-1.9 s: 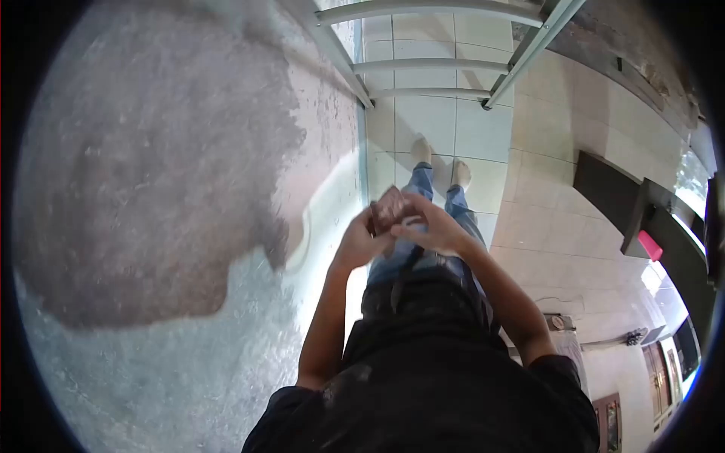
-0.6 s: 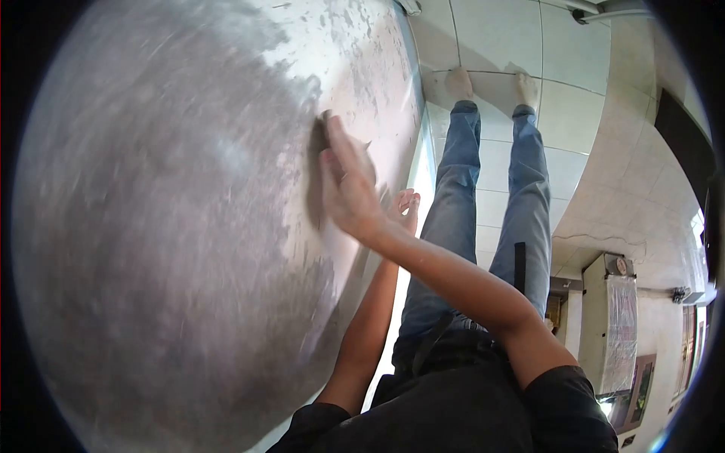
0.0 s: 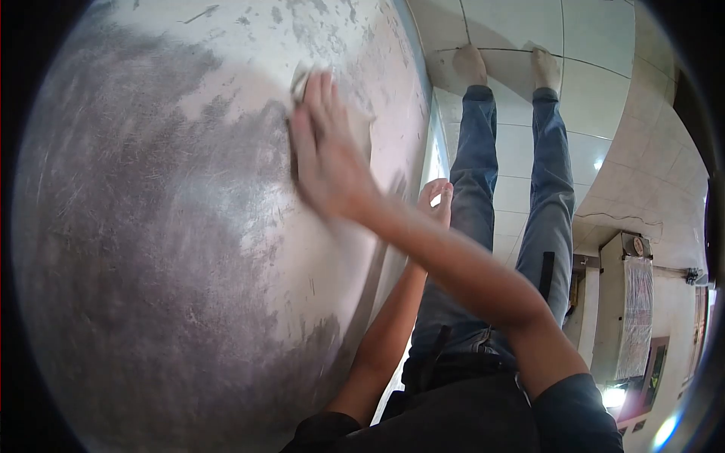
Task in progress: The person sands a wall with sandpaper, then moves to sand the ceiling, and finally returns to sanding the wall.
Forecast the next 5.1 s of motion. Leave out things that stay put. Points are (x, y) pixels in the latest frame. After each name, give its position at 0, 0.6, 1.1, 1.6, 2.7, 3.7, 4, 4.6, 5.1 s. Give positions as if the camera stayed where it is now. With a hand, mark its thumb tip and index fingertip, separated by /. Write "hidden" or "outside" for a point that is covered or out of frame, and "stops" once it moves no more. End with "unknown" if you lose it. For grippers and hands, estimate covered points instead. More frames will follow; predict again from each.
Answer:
folded brown sandpaper: (343, 119) (332, 173) (337, 185) (342, 124) (334, 198) (336, 82) (331, 144) (333, 102) (331, 164)
left hand: (449, 187)/(445, 182) (446, 178)/(443, 174) (449, 183)/(446, 179) (456, 184)/(452, 179) (456, 183)/(455, 177) (489, 184)/(471, 166) (494, 184)/(479, 167) (496, 179)/(481, 165) (494, 176)/(477, 161)
right hand: (291, 126)/(320, 79) (279, 191)/(296, 131) (284, 215)/(295, 151) (296, 135)/(312, 80) (294, 233)/(290, 175) (285, 99)/(302, 59) (288, 182)/(297, 123) (276, 124)/(303, 72) (281, 205)/(298, 139)

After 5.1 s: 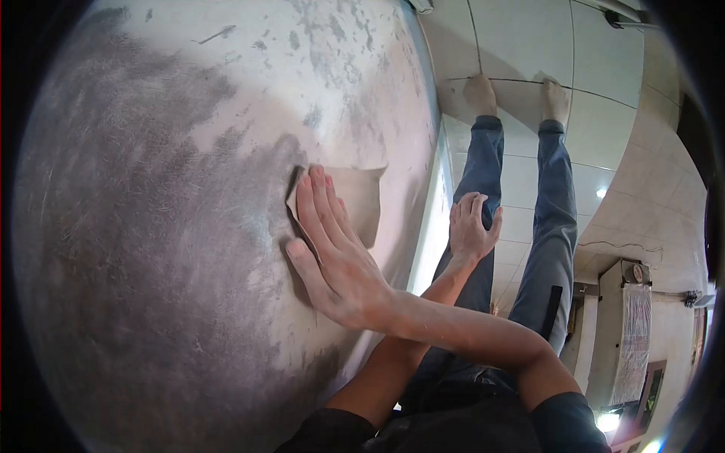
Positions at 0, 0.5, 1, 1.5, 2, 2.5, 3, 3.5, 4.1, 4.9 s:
folded brown sandpaper: (342, 204) (342, 155) (340, 109) (326, 183) (319, 188) (312, 130) (270, 196) (272, 165) (210, 153) (182, 146)
left hand: (498, 211)/(483, 196) (496, 207)/(481, 193) (496, 203)/(479, 189) (493, 201)/(477, 188) (464, 198)/(458, 188) (309, 228)/(318, 172) (260, 274)/(262, 209) (323, 227)/(325, 191) (288, 245)/(278, 194) (263, 220)/(248, 187)
right hand: (290, 243)/(309, 174) (295, 177)/(317, 121) (288, 101)/(314, 65) (273, 212)/(291, 148) (269, 219)/(284, 150) (256, 117)/(286, 85) (247, 200)/(273, 140) (214, 172)/(261, 127) (163, 137)/(215, 121) (127, 180)/(212, 106)

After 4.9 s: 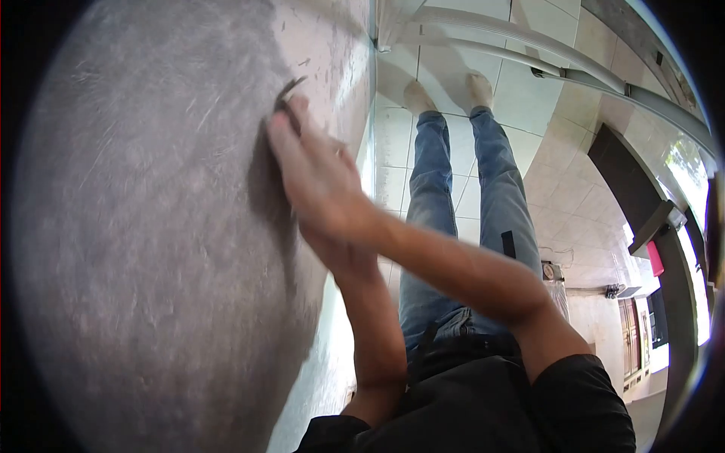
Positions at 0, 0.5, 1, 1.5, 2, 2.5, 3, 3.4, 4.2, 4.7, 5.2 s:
folded brown sandpaper: (297, 122) (305, 151) (318, 101) (315, 86) (301, 123) (296, 141) (317, 104) (322, 97) (324, 97) (309, 125) (298, 125)
left hand: (347, 171)/(326, 156) (347, 186)/(319, 163) (340, 168)/(333, 152) (338, 164)/(333, 149) (343, 168)/(325, 158) (340, 197)/(326, 183) (335, 173)/(325, 161) (330, 159)/(329, 148) (352, 149)/(341, 146) (347, 168)/(334, 169) (342, 151)/(324, 152)
right hand: (278, 127)/(304, 105) (298, 172)/(305, 147) (312, 101)/(313, 133) (300, 103)/(305, 119) (290, 140)/(302, 159) (290, 178)/(299, 164) (305, 116)/(308, 145) (298, 127)/(310, 133) (307, 136)/(315, 129) (289, 158)/(303, 166) (288, 137)/(299, 160)

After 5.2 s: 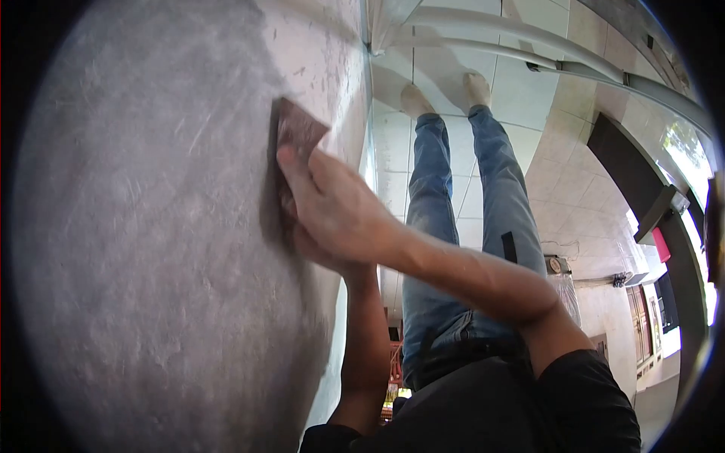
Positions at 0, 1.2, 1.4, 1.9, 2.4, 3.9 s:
folded brown sandpaper: (297, 138) (275, 29) (270, 41) (284, 122) (326, 186) (323, 160)
left hand: (344, 162)/(325, 165) (335, 54)/(317, 66) (338, 82)/(298, 88) (343, 143)/(326, 149) (330, 227)/(336, 202) (330, 207)/(337, 189)
right hand: (287, 152)/(300, 175) (258, 11)/(280, 29) (253, 47)/(280, 50) (267, 133)/(305, 141) (312, 150)/(310, 165) (309, 154)/(311, 141)

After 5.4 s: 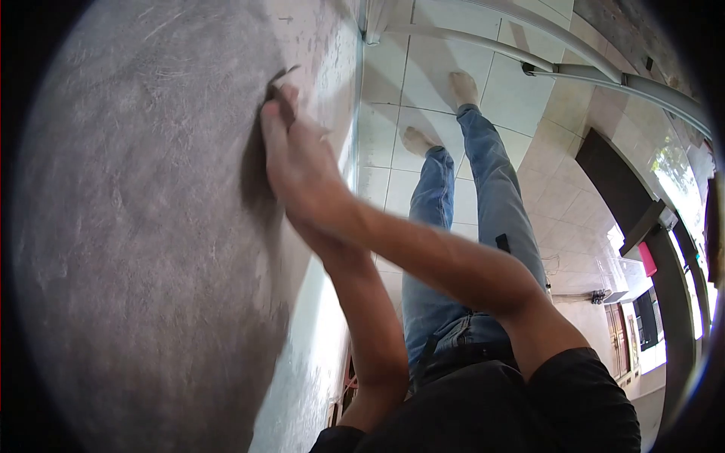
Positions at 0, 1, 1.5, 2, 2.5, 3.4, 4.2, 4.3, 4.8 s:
folded brown sandpaper: (290, 113) (293, 127) (314, 76) (308, 69) (289, 106) (301, 133) (309, 216) (310, 227) (288, 321)
left hand: (308, 162)/(308, 145) (338, 184)/(317, 170) (313, 142)/(328, 130) (317, 126)/(315, 109) (338, 130)/(310, 114) (295, 198)/(307, 177) (294, 260)/(306, 233) (295, 275)/(309, 246) (318, 348)/(300, 334)
right hand: (270, 106)/(285, 109) (275, 125)/(292, 111) (306, 71)/(306, 88) (297, 66)/(306, 74) (270, 101)/(287, 83) (291, 124)/(290, 119) (303, 200)/(296, 205) (307, 226)/(306, 226) (285, 331)/(286, 318)

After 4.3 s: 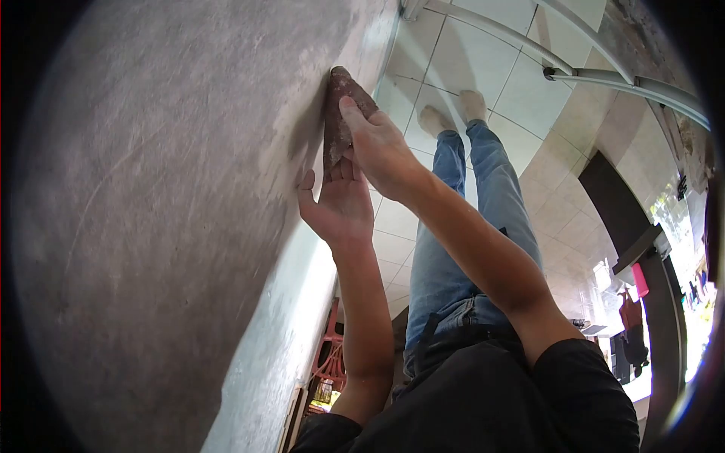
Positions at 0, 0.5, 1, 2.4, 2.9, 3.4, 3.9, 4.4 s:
folded brown sandpaper: (341, 116) (292, 200) (253, 171) (260, 188) (300, 139) (293, 162) (242, 234) (291, 143)
left hand: (308, 169)/(331, 143) (317, 259)/(296, 243) (287, 250)/(279, 233) unknown
right hand: (342, 104)/(335, 118) (296, 182)/(291, 196) (228, 167)/(262, 166) (246, 203)/(271, 166) (278, 143)/(280, 161) (275, 160)/(292, 163) (221, 247)/(258, 189) (283, 184)/(260, 164)

